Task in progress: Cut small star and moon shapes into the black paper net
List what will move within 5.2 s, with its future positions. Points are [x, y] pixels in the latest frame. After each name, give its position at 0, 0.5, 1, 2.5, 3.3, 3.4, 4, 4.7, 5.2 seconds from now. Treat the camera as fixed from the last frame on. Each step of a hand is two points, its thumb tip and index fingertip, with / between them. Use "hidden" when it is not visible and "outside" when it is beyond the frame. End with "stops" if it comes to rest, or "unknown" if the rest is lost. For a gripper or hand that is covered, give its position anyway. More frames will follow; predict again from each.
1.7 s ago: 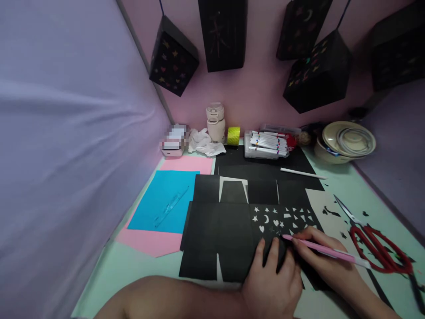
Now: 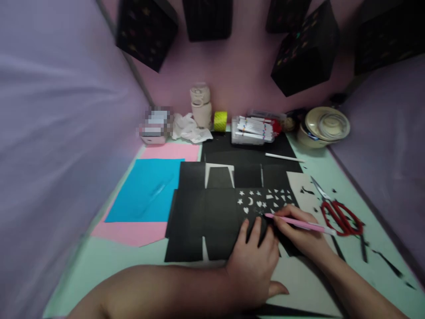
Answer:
pink craft knife: [299, 223] [300, 222] [298, 223] [299, 222] [299, 224] [300, 224] [299, 224] [299, 223] [318, 238]
right hand: [274, 217]/[277, 222] [279, 217]/[281, 221] [276, 216]/[278, 220] [277, 216]/[280, 221] [277, 218]/[279, 222] [277, 218]/[279, 222] [275, 217]/[278, 221] [277, 217]/[279, 221] [290, 249]/[281, 216]

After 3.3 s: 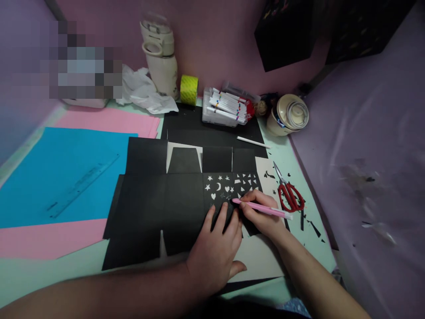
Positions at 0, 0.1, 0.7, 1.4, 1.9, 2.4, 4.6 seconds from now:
pink craft knife: [262, 208] [263, 207] [262, 208] [262, 207] [280, 222] [259, 246] [254, 205]
black paper box net with cutouts: [189, 199] [189, 199] [189, 199] [189, 199] [189, 196] [183, 190] [184, 193]
left hand: [250, 266]/[241, 221] [249, 266]/[241, 222] [249, 267]/[241, 220] [248, 267]/[241, 220] [229, 229]/[232, 221] [229, 277]/[233, 238] [217, 228]/[226, 226]
right hand: [242, 204]/[244, 207] [243, 203]/[244, 207] [241, 203]/[244, 206] [243, 203]/[245, 206] [254, 236]/[249, 203] [243, 233]/[234, 232] [238, 200]/[239, 207]

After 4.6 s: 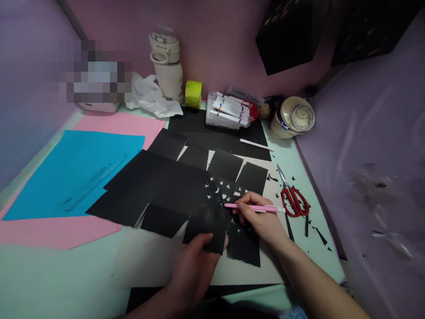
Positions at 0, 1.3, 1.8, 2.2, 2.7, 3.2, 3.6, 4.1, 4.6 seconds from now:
pink craft knife: [254, 208] [257, 207] [260, 210] [258, 211] [255, 213] [254, 213] [259, 209] [270, 214] [259, 211]
left hand: [215, 229]/[225, 228] [216, 229]/[223, 221] [215, 228]/[222, 218] [215, 227]/[220, 216] [215, 228]/[222, 218] [215, 229]/[220, 222] [214, 224]/[217, 217] [222, 271]/[233, 244] [231, 259]/[231, 215]
right hand: [238, 203]/[239, 209] [239, 201]/[242, 210] [244, 201]/[241, 207] [239, 205]/[238, 207] [236, 207]/[235, 208] [236, 208]/[234, 209] [240, 204]/[238, 203] [249, 204]/[247, 207] [240, 202]/[241, 203]

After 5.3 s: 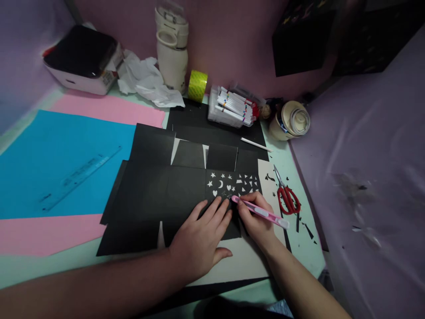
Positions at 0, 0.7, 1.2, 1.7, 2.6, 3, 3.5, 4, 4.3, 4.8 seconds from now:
pink craft knife: [259, 211] [258, 214] [258, 217] [258, 216] [256, 215] [257, 216] [258, 213] [262, 209] [269, 205] [264, 194]
right hand: [239, 202]/[241, 204] [239, 203]/[240, 204] [240, 204]/[240, 208] [239, 204]/[239, 206] [238, 204]/[239, 207] [238, 204]/[240, 208] [238, 204]/[239, 207] [241, 203]/[241, 203] [249, 199]/[250, 195] [244, 194]/[245, 192]

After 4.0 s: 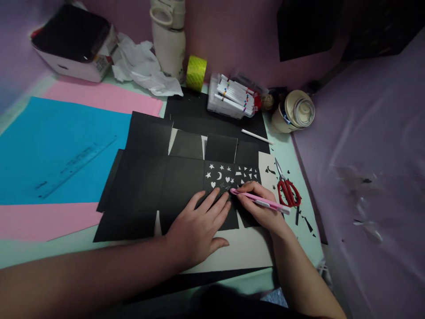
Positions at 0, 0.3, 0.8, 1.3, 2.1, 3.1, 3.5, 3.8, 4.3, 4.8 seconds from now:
pink craft knife: [260, 200] [267, 197] [263, 185] [261, 189] [261, 187] [261, 187] [260, 188] [261, 188] [262, 189] [262, 192]
right hand: [239, 195]/[239, 195] [247, 190]/[248, 187] [242, 186]/[243, 184] [242, 192]/[244, 191] [242, 190]/[244, 190] [242, 190]/[244, 191] [241, 190]/[243, 191] [240, 191]/[243, 192] [240, 191]/[245, 192] [242, 195]/[245, 193]

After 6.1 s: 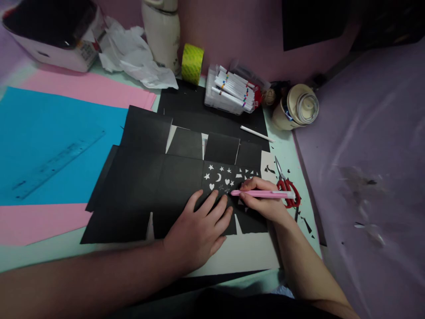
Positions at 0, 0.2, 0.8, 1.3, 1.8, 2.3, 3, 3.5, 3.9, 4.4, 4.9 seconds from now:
pink craft knife: [262, 193] [262, 193] [261, 207] [262, 208] [261, 207] [263, 206] [264, 197] [263, 200] [264, 202] [262, 202] [259, 212]
right hand: [240, 193]/[245, 196] [240, 193]/[244, 196] [238, 202]/[235, 197] [238, 202]/[237, 200] [238, 202]/[236, 200] [239, 201]/[238, 200] [242, 191]/[240, 192] [240, 192]/[238, 193] [240, 194]/[240, 197] [239, 193]/[239, 195] [236, 197]/[234, 197]

